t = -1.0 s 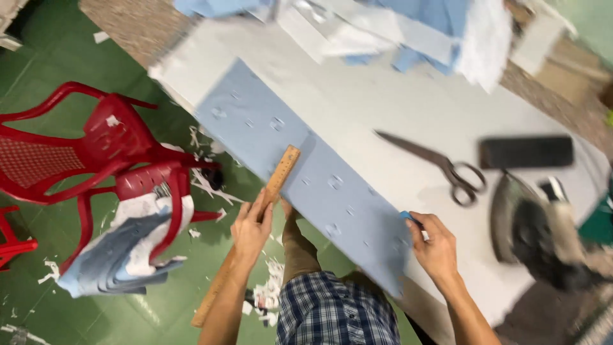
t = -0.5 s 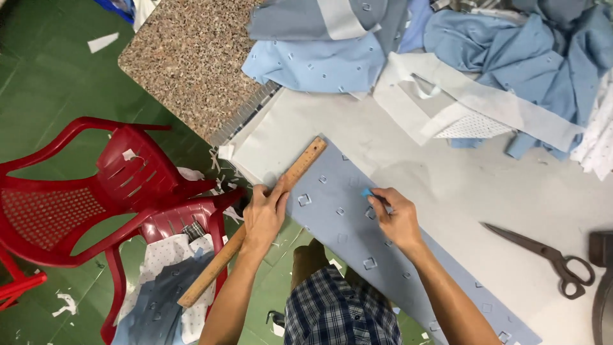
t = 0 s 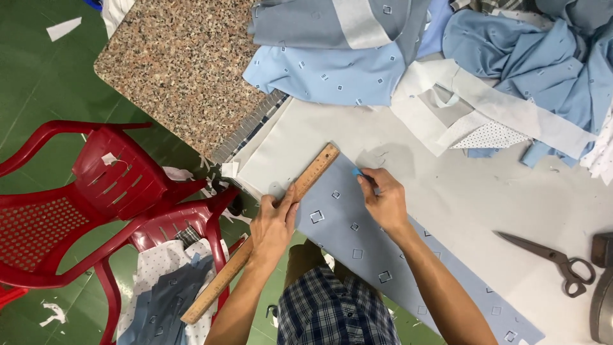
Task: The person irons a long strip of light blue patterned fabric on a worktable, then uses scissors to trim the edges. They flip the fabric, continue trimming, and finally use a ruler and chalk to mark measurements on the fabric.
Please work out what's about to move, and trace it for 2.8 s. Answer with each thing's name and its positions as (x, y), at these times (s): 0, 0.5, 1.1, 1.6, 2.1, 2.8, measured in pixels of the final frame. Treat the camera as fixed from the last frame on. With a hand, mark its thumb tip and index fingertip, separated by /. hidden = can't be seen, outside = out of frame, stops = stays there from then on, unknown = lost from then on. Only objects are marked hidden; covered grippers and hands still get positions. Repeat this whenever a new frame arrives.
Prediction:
wooden ruler: (259, 234) (258, 232) (258, 231) (259, 230) (264, 233) (391, 340)
blue tailor's chalk: (357, 172) (337, 164) (337, 162) (336, 162) (447, 236) (501, 290)
left hand: (296, 206)/(294, 187) (297, 204)/(294, 186) (296, 204)/(293, 185) (297, 203)/(293, 186) (298, 207)/(294, 189) (416, 311)/(416, 295)
right hand: (361, 177)/(362, 173) (340, 169)/(342, 163) (341, 168)/(342, 163) (340, 167)/(339, 165) (450, 242)/(451, 236) (505, 297)/(504, 289)

